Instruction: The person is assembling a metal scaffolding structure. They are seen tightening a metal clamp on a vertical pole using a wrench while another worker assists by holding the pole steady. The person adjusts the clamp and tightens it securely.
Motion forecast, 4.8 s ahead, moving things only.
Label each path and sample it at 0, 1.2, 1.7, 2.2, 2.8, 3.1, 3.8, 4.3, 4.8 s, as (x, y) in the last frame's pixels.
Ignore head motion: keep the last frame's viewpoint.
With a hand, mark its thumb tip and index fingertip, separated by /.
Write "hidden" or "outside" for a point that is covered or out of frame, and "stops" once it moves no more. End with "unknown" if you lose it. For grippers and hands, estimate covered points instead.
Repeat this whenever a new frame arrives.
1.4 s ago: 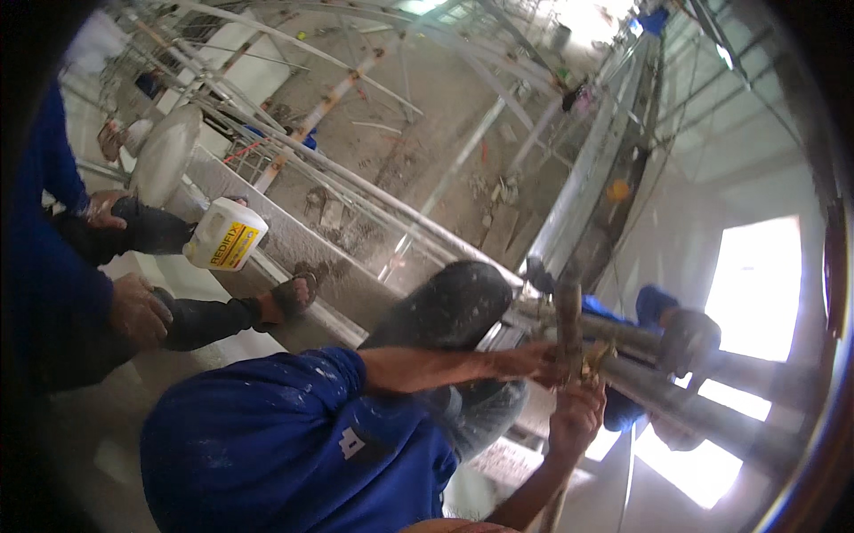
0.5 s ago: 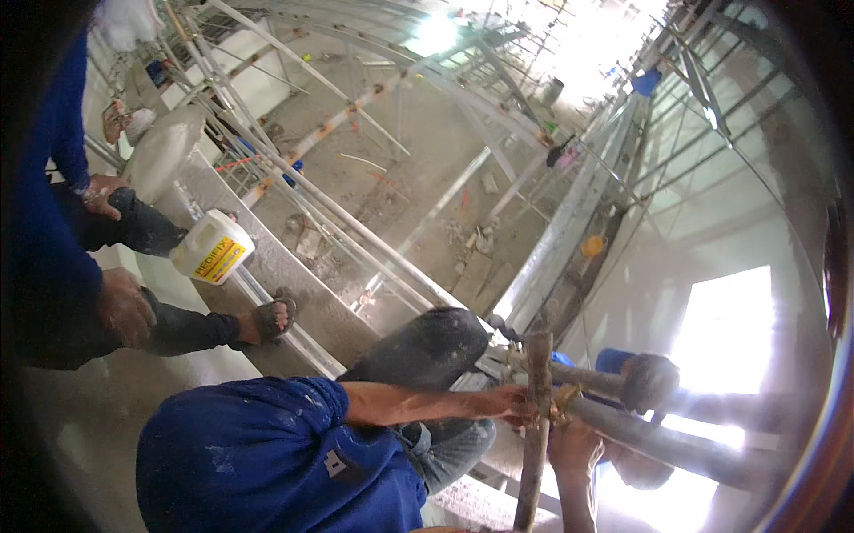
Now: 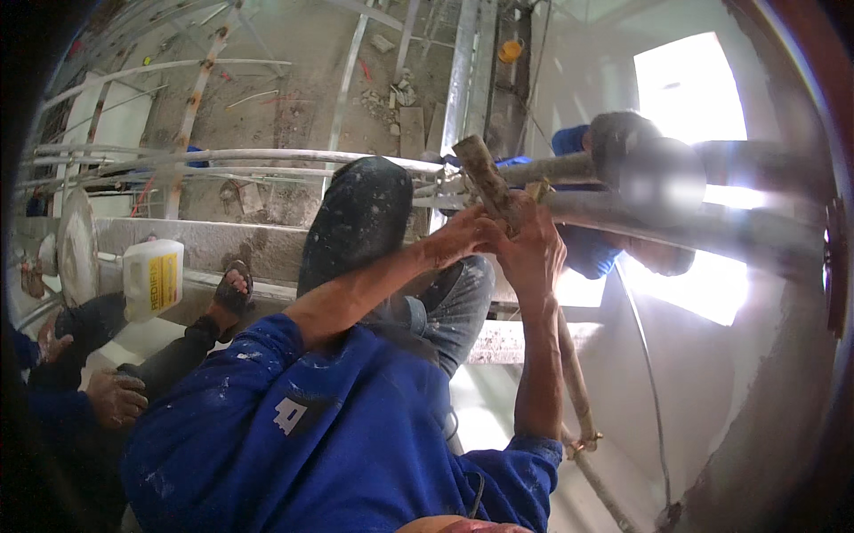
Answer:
brass-coloured scaffold clamp: (518, 207) (513, 219) stops
left hand: (501, 229)/(513, 215) (503, 245)/(498, 223) (503, 237)/(496, 226) (499, 247)/(492, 248) (503, 233)/(496, 237) (499, 226)/(496, 239) (499, 228)/(491, 243) (496, 225)/(493, 234) (512, 242)/(495, 242)
right hand: (487, 222)/(523, 204) (497, 234)/(535, 214) (498, 235)/(541, 227) (496, 234)/(539, 227) (496, 234)/(539, 228) (498, 235)/(540, 228) (498, 234)/(541, 228) (497, 235)/(536, 214) (506, 235)/(537, 217)

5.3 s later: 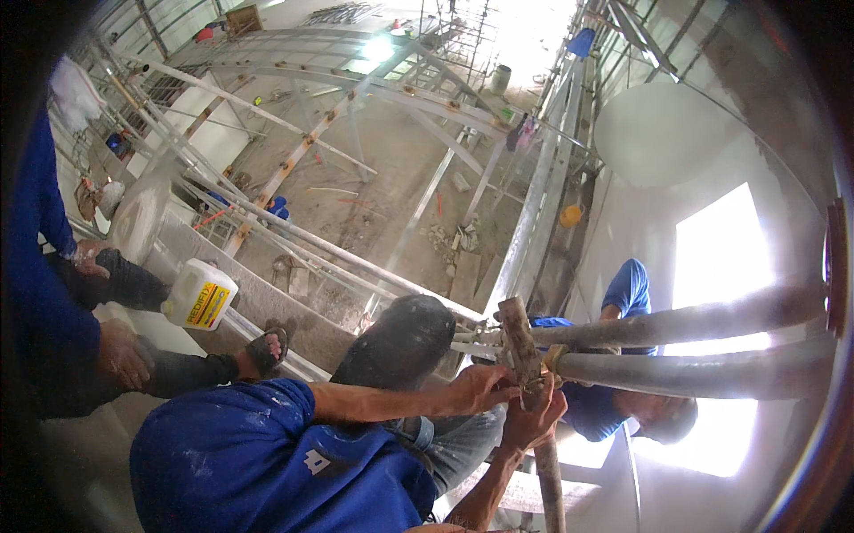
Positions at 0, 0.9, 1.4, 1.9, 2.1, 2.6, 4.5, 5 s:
left hand: (519, 389)/(513, 382) (515, 337)/(509, 343) (524, 339)/(526, 343) (523, 348)/(529, 346) (529, 350)/(533, 351) (523, 345)/(525, 351) (522, 363)/(527, 356) (531, 354)/(534, 359)
right hand: (514, 385)/(552, 376) (513, 383)/(554, 373) (516, 390)/(510, 377) (520, 385)/(519, 392) (524, 392)/(523, 394) (526, 390)/(526, 385) (596, 375)/(591, 372) (599, 365)/(595, 364)

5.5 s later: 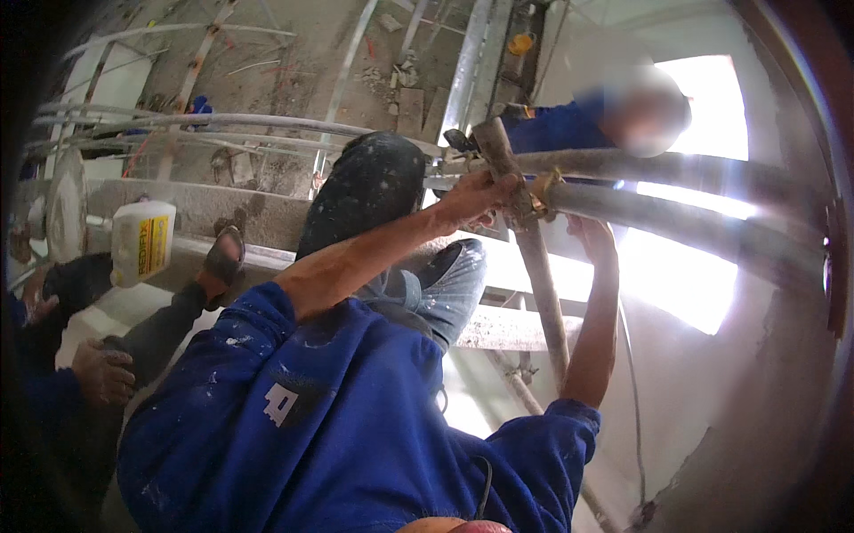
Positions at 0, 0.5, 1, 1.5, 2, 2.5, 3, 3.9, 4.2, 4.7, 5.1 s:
plastering trowel with blue handle: (404, 286) (404, 286) (404, 286) (404, 286) (439, 293) (407, 282) (489, 338) hidden hidden (523, 343) (523, 343)
left hand: (513, 178)/(514, 185) (512, 193)/(506, 201) (513, 116)/(511, 129) (520, 81)/(521, 86) (449, 276)/(450, 269) (406, 270)/(409, 267) (471, 336)/(476, 333) (460, 132)/(454, 124) (535, 128)/(515, 120) (525, 124)/(509, 121) (519, 126)/(506, 124)
right hand: (574, 204)/(571, 207) (800, 244)/(812, 238) (805, 244)/(807, 241) (813, 232)/(807, 231) (674, 218)/(676, 213) (573, 298)/(583, 288) (564, 314)/(579, 301) (797, 185)/(794, 192) (746, 224)/(756, 227) (613, 274)/(610, 275) (620, 277)/(612, 285)

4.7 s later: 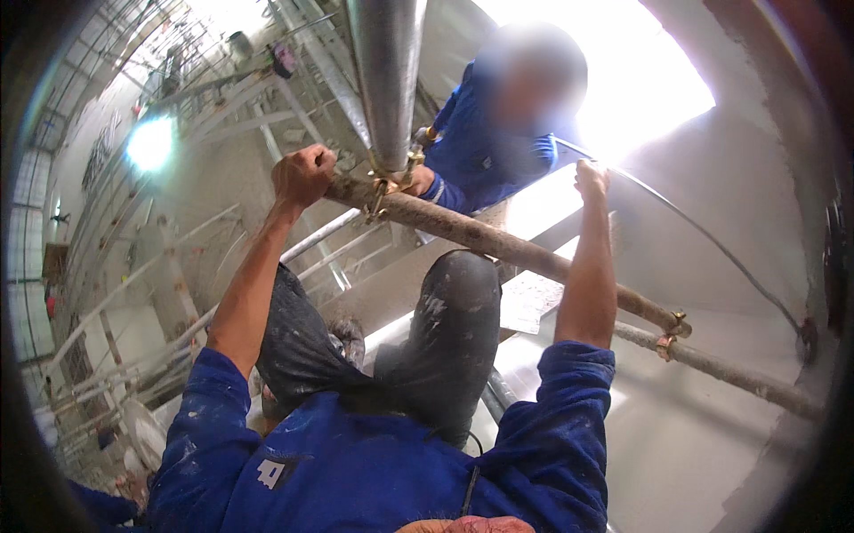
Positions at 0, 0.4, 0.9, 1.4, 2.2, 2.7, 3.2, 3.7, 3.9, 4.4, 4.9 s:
left hand: (318, 152)/(316, 161) (320, 157)/(319, 164) (320, 157)/(313, 169) (330, 158)/(321, 166) (329, 160)/(321, 168) (337, 160)/(326, 168) (329, 159)/(322, 166) (329, 160)/(321, 167) (328, 160)/(320, 167) (334, 159)/(326, 165) (337, 160)/(327, 167)
right hand: (565, 157)/(563, 161) (575, 153)/(579, 166) (575, 143)/(571, 140) (574, 152)/(574, 157) (569, 125)/(569, 128) (560, 133)/(561, 133) (412, 148)/(409, 151) (407, 148)/(420, 162) (402, 148)/(420, 164) (455, 121)/(471, 126) (480, 111)/(493, 90)

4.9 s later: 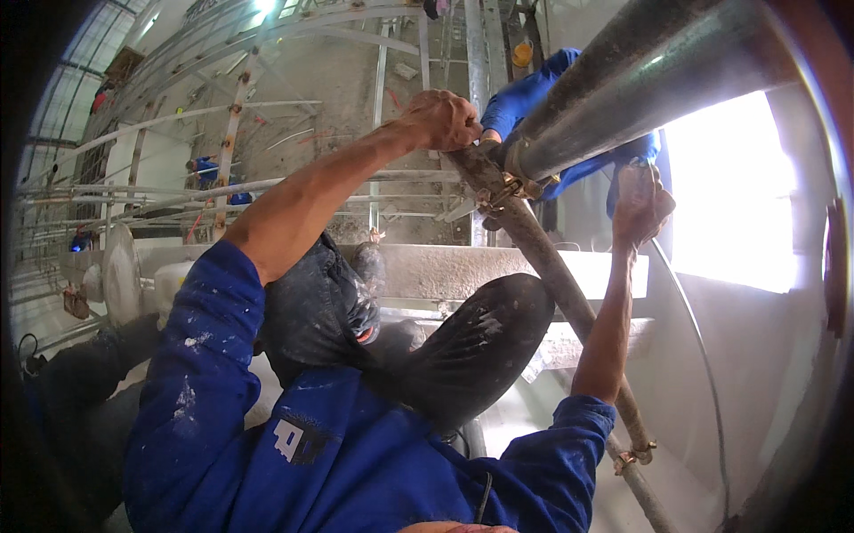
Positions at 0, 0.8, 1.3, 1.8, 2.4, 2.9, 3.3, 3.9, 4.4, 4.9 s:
steel wrench with string: (643, 180) (563, 235) (388, 178) (394, 197) (439, 186) (446, 175) (457, 186) (443, 176) (534, 181) (574, 245)
brass-coloured scaffold clamp: (502, 192) (502, 192) (509, 178) (505, 186) (501, 196) (501, 194) (505, 188) (503, 188) (513, 186) (523, 185)
left hand: (478, 128)/(461, 126) (524, 277)/(531, 247) (381, 194)/(379, 176) (387, 203)/(385, 194) (421, 181)/(423, 178) (426, 169)/(440, 162) (444, 198)/(457, 185) (421, 176)/(441, 169) (497, 229)/(503, 219) (515, 248)/(516, 235)
right hand: (624, 173)/(646, 163) (529, 250)/(546, 233) (498, 212)/(495, 202) (489, 202)/(489, 205) (498, 225)/(515, 196) (472, 216)/(513, 188) (482, 209)/(514, 189) (479, 212)/(510, 189) (501, 207)/(518, 188) (498, 229)/(506, 213)

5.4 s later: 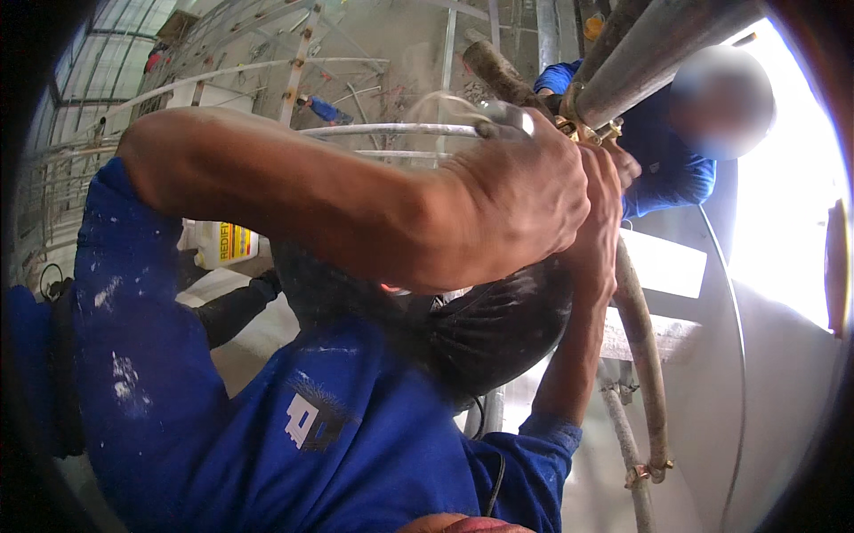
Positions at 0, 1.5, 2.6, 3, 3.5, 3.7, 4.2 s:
steel wrench with string: (510, 123) (497, 127) (499, 118) (488, 102) (548, 227) (576, 232) (570, 244)
brass-coloured scaffold clamp: (576, 133) (555, 134) (562, 138) (568, 143) (563, 141) (567, 140) (570, 149)
left hand: (521, 197)/(517, 176) (476, 127)/(488, 127) (490, 118)/(492, 107) (467, 88)/(457, 109) (590, 253)/(588, 257) (619, 264)/(607, 267) (601, 283)/(597, 298)
right hand: (551, 174)/(562, 154) (534, 176)/(573, 150) (526, 147)/(586, 139) (526, 142)/(583, 132) (570, 166)/(590, 162) (551, 177)/(585, 166) (553, 197)/(581, 168)

